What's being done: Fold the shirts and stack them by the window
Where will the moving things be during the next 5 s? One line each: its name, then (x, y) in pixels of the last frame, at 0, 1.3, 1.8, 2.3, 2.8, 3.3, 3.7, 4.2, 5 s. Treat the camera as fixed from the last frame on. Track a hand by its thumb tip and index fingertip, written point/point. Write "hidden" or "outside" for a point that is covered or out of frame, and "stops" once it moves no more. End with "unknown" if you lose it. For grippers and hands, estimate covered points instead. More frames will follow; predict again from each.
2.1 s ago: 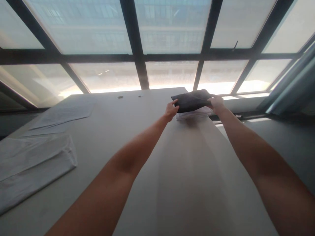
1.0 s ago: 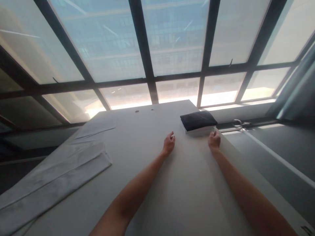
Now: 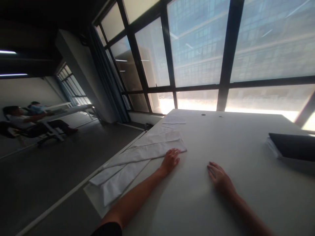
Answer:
white long-sleeved shirt: (150, 146) (178, 150) (184, 151) (183, 151) (187, 154) (215, 167) (215, 164) (217, 158) (216, 148)
white garment folded lengthwise: (123, 177) (123, 177) (123, 177) (123, 177) (123, 177) (149, 158) (144, 165) (136, 156) (145, 146)
left hand: (180, 160)/(183, 152) (215, 159)/(213, 160) (150, 150)/(154, 147) (142, 151)/(145, 147) (144, 151)/(146, 149) (157, 163)/(160, 156) (148, 173)/(150, 163) (141, 157)/(140, 152) (212, 164)/(209, 153)
right hand: (210, 172)/(206, 167) (218, 163)/(218, 158) (195, 174)/(192, 165) (169, 163)/(166, 164) (195, 169)/(192, 170) (240, 166)/(235, 163) (218, 176)/(215, 166) (222, 173)/(220, 162) (218, 164)/(217, 154)

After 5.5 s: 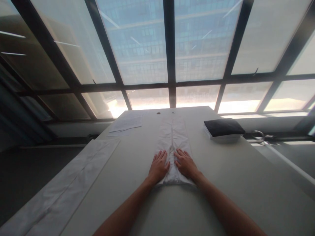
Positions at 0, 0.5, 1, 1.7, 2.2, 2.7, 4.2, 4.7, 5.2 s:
white long-sleeved shirt: (172, 147) (172, 147) (172, 147) (172, 147) (170, 149) (165, 150) (165, 163) stops

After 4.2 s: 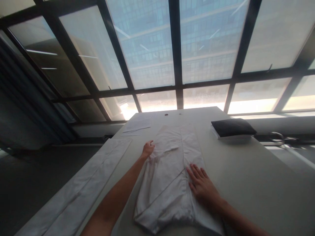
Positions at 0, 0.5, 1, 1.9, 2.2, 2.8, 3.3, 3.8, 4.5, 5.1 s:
white long-sleeved shirt: (172, 161) (174, 162) (172, 162) (169, 162) (169, 162) (182, 164) stops
left hand: (155, 144)/(154, 140) (161, 133)/(159, 136) unknown
right hand: (191, 182)/(186, 168) (193, 190)/(186, 175) (194, 191)/(186, 175) (177, 173)/(176, 163) (171, 166)/(177, 157) (209, 151)/(206, 153) (194, 167)/(195, 157) (192, 160)/(193, 151) (187, 135)/(187, 131) (192, 136)/(194, 130)

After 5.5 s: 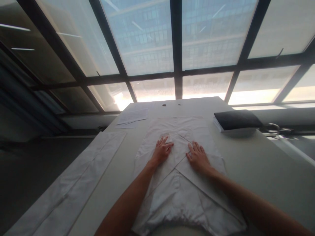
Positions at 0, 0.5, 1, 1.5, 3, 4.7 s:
left hand: (170, 148)/(174, 144) (171, 149)/(173, 142) (165, 144)/(165, 135) (163, 143)/(163, 136) (165, 145)/(162, 139) (176, 151)/(178, 144)
right hand: (187, 154)/(189, 144) (188, 154)/(189, 145) (189, 154)/(189, 145) (189, 154)/(189, 145) (187, 144)/(188, 141) (202, 129)/(200, 129)

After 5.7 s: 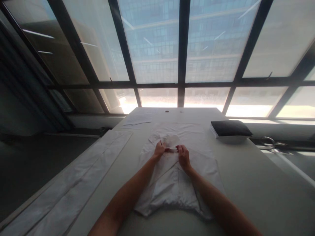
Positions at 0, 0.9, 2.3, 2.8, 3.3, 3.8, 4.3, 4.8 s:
white long-sleeved shirt: (177, 164) (175, 164) (176, 163) (177, 157) (180, 161) (180, 158) (180, 158) (177, 161)
left hand: (166, 141)/(166, 141) (74, 133)/(70, 132) (158, 138)/(158, 136) (186, 162)/(193, 160) (176, 165)/(179, 160) (176, 166)/(179, 160) (170, 179)/(169, 176) (162, 203)/(169, 184)
right hand: (179, 146)/(174, 148) (179, 147)/(175, 151) (174, 152)/(171, 152) (194, 146)/(194, 147) (288, 160)/(290, 156) (225, 164)/(227, 157) (213, 171)/(210, 167) (196, 202)/(190, 184)

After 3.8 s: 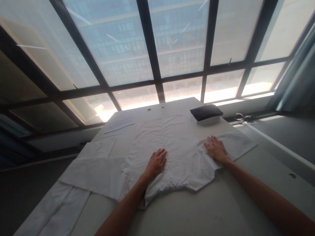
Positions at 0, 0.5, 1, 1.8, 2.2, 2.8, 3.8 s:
left hand: (165, 159)/(167, 152) (160, 171)/(160, 169) (155, 193)/(159, 175) (169, 208)/(176, 190) (174, 214)/(181, 194) (171, 169)/(172, 158) (169, 167)/(170, 158)
right hand: (206, 143)/(207, 138) (196, 152)/(193, 150) (185, 182)/(178, 169) (175, 184)/(171, 169) (184, 185)/(179, 172) (198, 151)/(198, 143) (191, 158)/(191, 149)

